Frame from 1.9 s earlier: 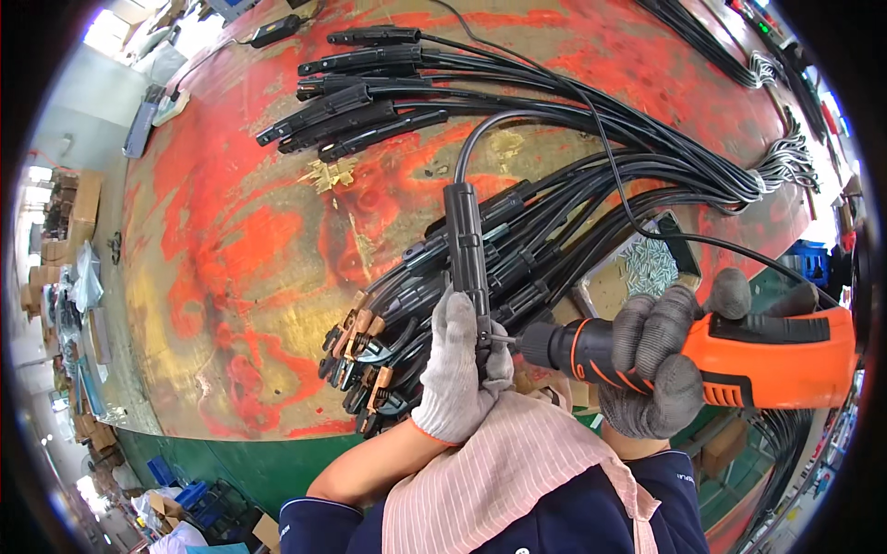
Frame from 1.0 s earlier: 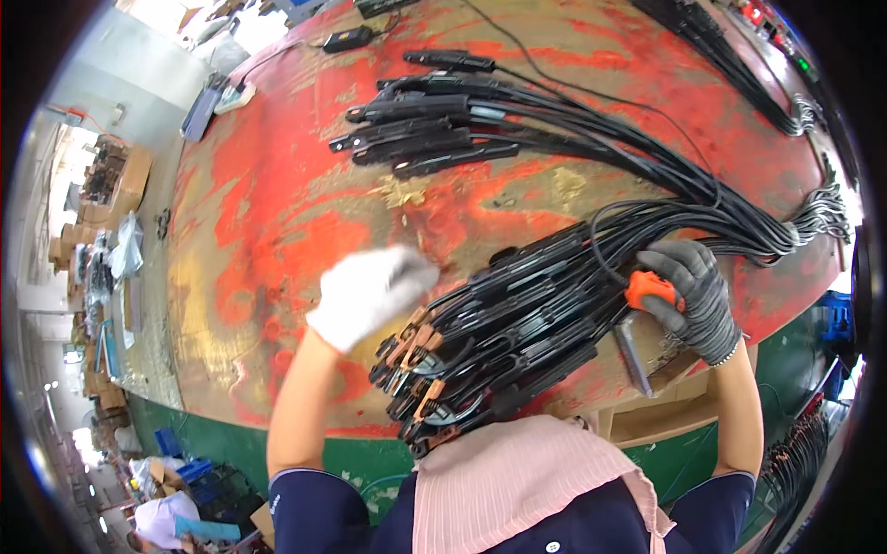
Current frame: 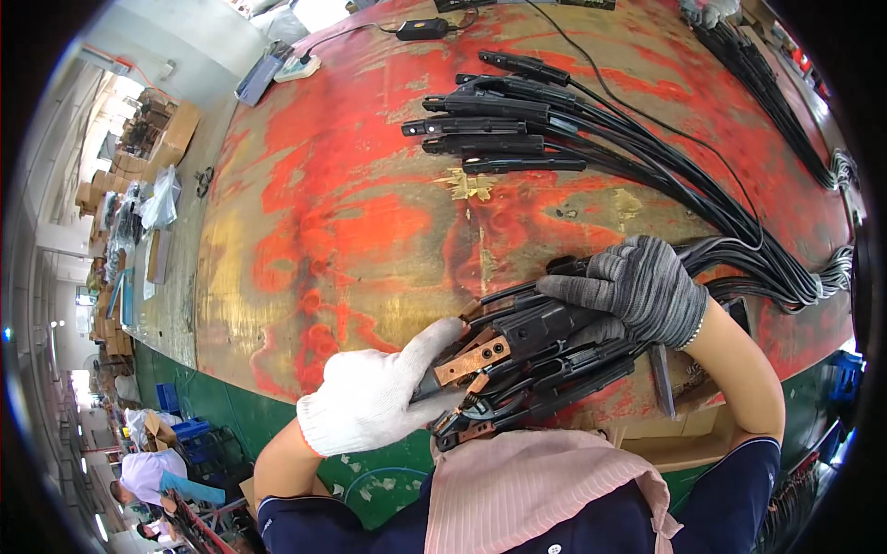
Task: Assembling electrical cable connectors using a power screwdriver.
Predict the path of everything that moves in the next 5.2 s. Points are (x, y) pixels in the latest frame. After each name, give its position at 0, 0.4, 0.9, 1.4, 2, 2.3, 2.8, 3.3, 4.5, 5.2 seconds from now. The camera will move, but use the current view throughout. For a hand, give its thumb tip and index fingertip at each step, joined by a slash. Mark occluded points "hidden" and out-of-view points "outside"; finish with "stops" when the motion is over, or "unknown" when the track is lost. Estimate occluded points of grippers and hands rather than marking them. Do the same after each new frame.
orange power screwdriver: (691, 324) (691, 324) (691, 324) (814, 310) (788, 377) (786, 382) (782, 379) (794, 390) (759, 401) (748, 417)
black clamp connector with cable: (520, 337) (485, 361) (543, 296) (549, 304) (549, 303) (549, 302) (555, 301) (560, 307) (574, 308) (574, 304)
left hand: (452, 404)/(446, 330) (477, 429)/(461, 324) (514, 335)/(541, 345) (520, 324)/(539, 373) (518, 324)/(543, 373) (518, 325)/(543, 373) (523, 325)/(549, 374) (543, 325)/(559, 377) (556, 325)/(581, 365) (563, 327)/(572, 331)
right hand: (584, 343)/(549, 285) (522, 350)/(474, 326) (675, 316)/(681, 284) (806, 326)/(802, 283) (771, 353)/(792, 334) (772, 355)/(795, 338) (769, 354)/(794, 342) (818, 387)/(827, 352) (734, 410)/(806, 331) (703, 427)/(795, 352)

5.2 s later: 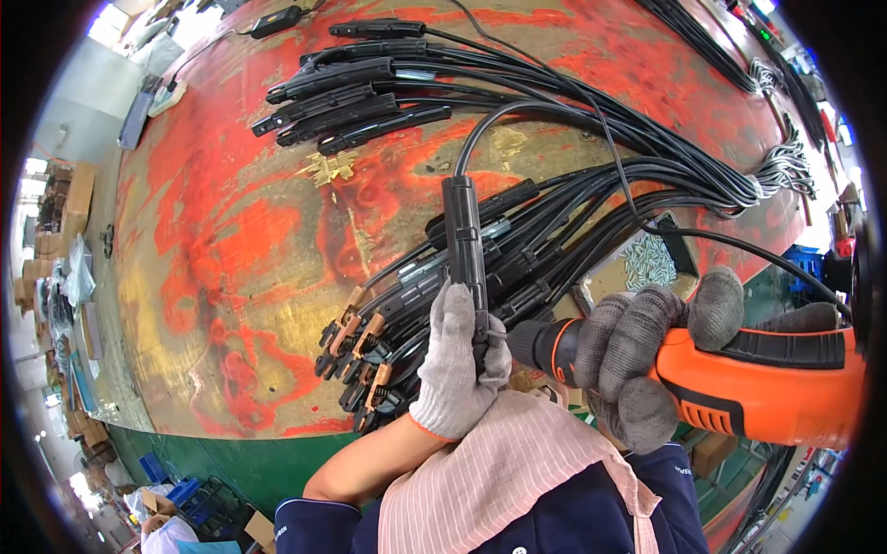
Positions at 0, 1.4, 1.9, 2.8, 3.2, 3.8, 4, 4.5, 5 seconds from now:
orange power screwdriver: (707, 371) (690, 260) (690, 260) (690, 260) (649, 252) (776, 259) (763, 263) (770, 278) (763, 306)
black clamp connector with cable: (467, 263) (342, 169) stops
black clamp connector with cable: hidden (456, 232) (422, 235) (427, 336) (460, 265) (459, 268) (459, 264) (465, 265) (509, 257)
left hand: (455, 293)/(472, 293) (352, 314)/(344, 318) (326, 322)/(303, 304) (369, 330)/(429, 340) (420, 303)/(454, 349) (414, 302)/(455, 355) (414, 302)/(457, 355) (422, 302)/(460, 355) (483, 290)/(514, 340)
right hand: (641, 401)/(762, 277) (482, 222)/(496, 195) (472, 243)/(459, 203) (439, 335)/(409, 313) (647, 287)/(654, 249) (757, 250)/(767, 220) (731, 236)/(751, 224) (755, 257)/(768, 239) (771, 299)/(782, 274)

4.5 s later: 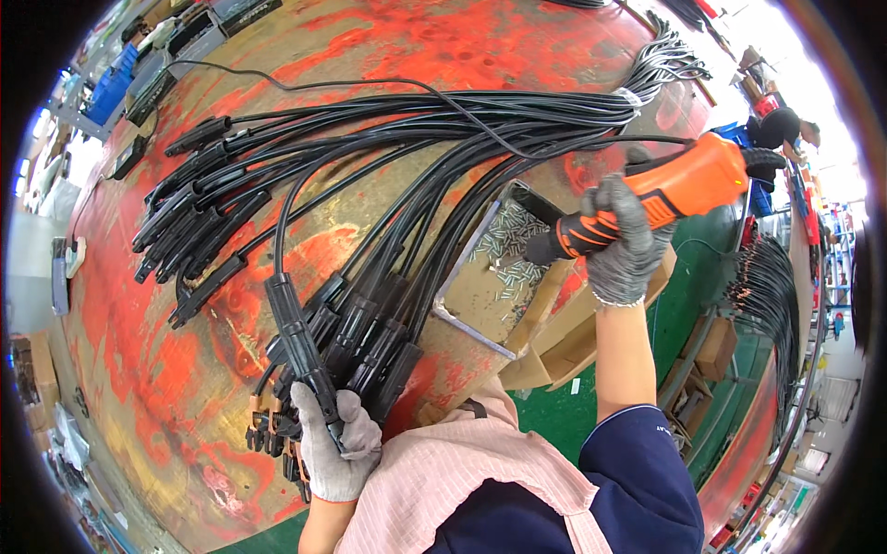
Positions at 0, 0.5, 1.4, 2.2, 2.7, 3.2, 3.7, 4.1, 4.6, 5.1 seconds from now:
orange power screwdriver: (649, 201) (654, 239) (498, 284) (512, 405) (490, 423) (680, 356) (465, 258) (374, 312) stops
black clamp connector with cable: (301, 346) (328, 326) (330, 337) (337, 331) (346, 327) (278, 331) (195, 280) stops
black clamp connector with cable: hidden hidden hidden hidden hidden hidden (298, 330) (296, 338) (274, 349) (258, 447)
left hand: (288, 388)/(340, 420) (322, 363)/(377, 392) (310, 372)/(375, 396) (322, 368)/(379, 381) (333, 367)/(366, 364) (281, 380)/(280, 345) (187, 304)/(169, 277) (270, 422)/(263, 423) (234, 440)/(214, 437) (234, 511)/(183, 458)
right hand: (615, 188)/(633, 154) (661, 226)/(670, 184) (552, 213)/(534, 173) (539, 403)/(571, 283) (484, 483)/(536, 386) (701, 358)/(708, 237) (509, 275)/(478, 217) (318, 324)/(306, 285) (304, 350)/(293, 304) (295, 439)/(230, 429)

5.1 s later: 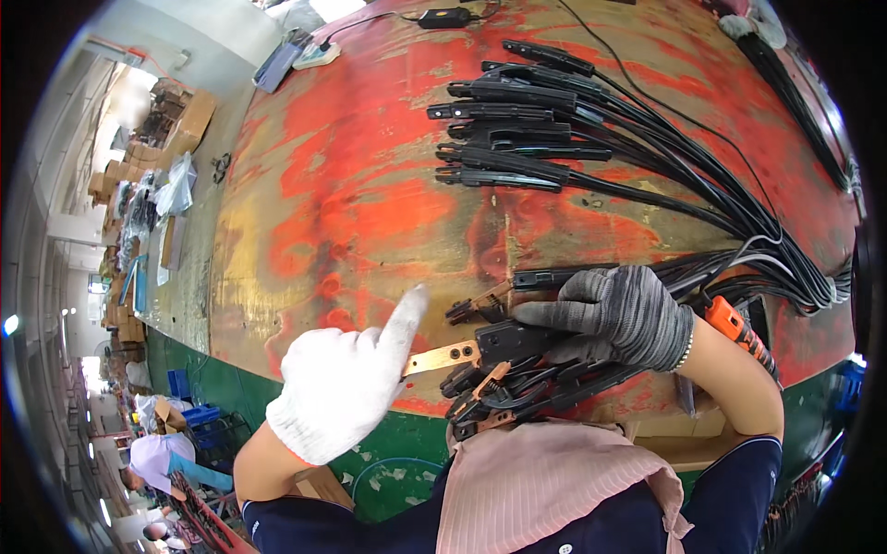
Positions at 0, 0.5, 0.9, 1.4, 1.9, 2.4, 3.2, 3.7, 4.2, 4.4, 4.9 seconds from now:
orange power screwdriver: (739, 337) (739, 337) (753, 297) (796, 324) (816, 363) (811, 364) (753, 341) (756, 351) (773, 366) (771, 366) (776, 410)
black clamp connector with cable: (506, 342) (487, 365) (559, 305) (567, 296) (579, 297) (582, 301) (604, 302) (602, 301) (607, 302) (607, 301) (613, 306)
left hand: (398, 377)/(413, 295) (417, 343)/(493, 331) (541, 332)/(550, 325) (536, 325)/(552, 372) (554, 319)/(568, 369) (557, 330)/(572, 372) (576, 316)/(598, 375) (595, 342)/(601, 351) (578, 315)/(602, 374) (582, 316)/(601, 376) (599, 327)/(611, 346)
right hand: (559, 360)/(521, 310) (537, 346)/(486, 350) (712, 310)/(719, 274) (776, 351)/(786, 319) (811, 355)/(827, 327) (800, 350)/(819, 328) (778, 327)/(776, 292) (786, 339)/(787, 303) (799, 372)/(811, 308) (798, 367)/(808, 306) (768, 419)/(816, 336)

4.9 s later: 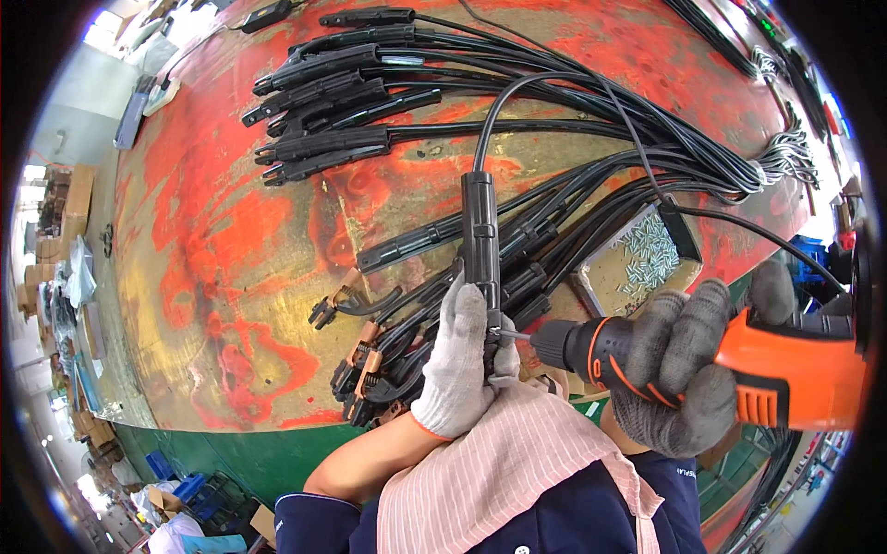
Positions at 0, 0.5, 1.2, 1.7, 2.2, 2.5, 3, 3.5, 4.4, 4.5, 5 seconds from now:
orange power screwdriver: (721, 363) (712, 367) (635, 205) (652, 225) (652, 225) (652, 225) (652, 225) (633, 216) (743, 258) (739, 258) (763, 274)
black clamp connector with cable: (482, 256) (486, 257) (304, 114) stops
black clamp connector with cable: (396, 249) (396, 249) (396, 249) (393, 251) (372, 296) (357, 331) (413, 325) (440, 250) (439, 261) (437, 261) (448, 260)
left hand: (460, 290)/(490, 303) (468, 291)/(481, 282) (263, 152)/(265, 116) (361, 324)/(329, 308) (330, 371)/(302, 308) (324, 394)/(304, 310) (370, 340)/(407, 308) (395, 303)/(443, 327) (398, 303)/(433, 358) (397, 303)/(432, 357) (408, 305)/(446, 356)
right hand: (708, 380)/(764, 238) (678, 382)/(751, 257) (640, 253)/(640, 193) (472, 259)/(451, 218) (460, 304)/(431, 246) (446, 322)/(395, 272) (439, 308)/(400, 281) (647, 243)/(655, 206) (721, 233)/(748, 212) (718, 234)/(744, 213) (779, 262)/(785, 234)

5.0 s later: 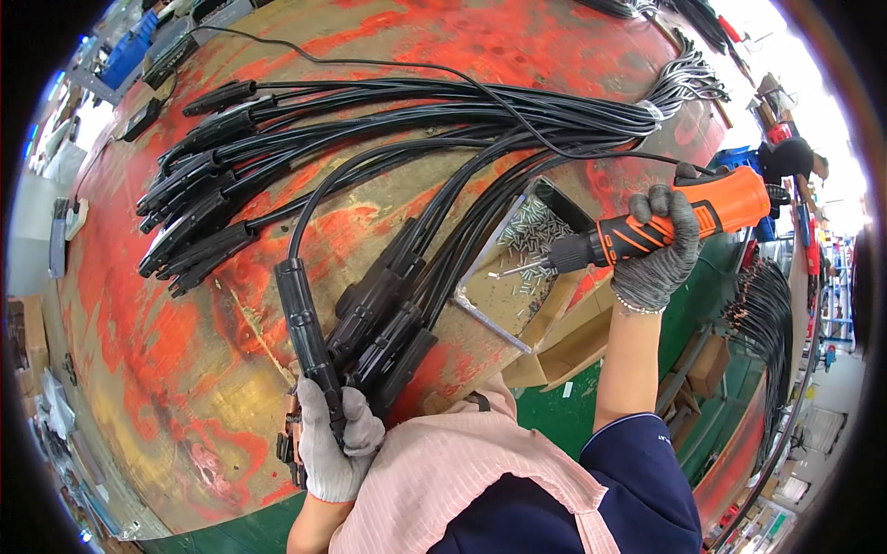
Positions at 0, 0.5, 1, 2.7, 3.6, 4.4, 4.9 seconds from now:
orange power screwdriver: (668, 222) (581, 284) (519, 293) (559, 367) (471, 414) (501, 226) (507, 238)
black clamp connector with cable: (308, 337) (315, 331) (318, 329) (331, 320) (322, 317) (229, 296) (229, 296)
left hand: (295, 382)/(346, 415) (295, 365)/(357, 398) (302, 366)/(360, 393) (322, 361)/(351, 361) (313, 355)/(337, 348) (223, 343)/(204, 320) (308, 461)/(289, 437)
right hand: (679, 205)/(681, 170) (653, 255)/(634, 158) (543, 285)/(551, 147) (552, 401)/(606, 224) (389, 423)/(469, 226) (520, 249)/(492, 204) (380, 300)/(358, 296)

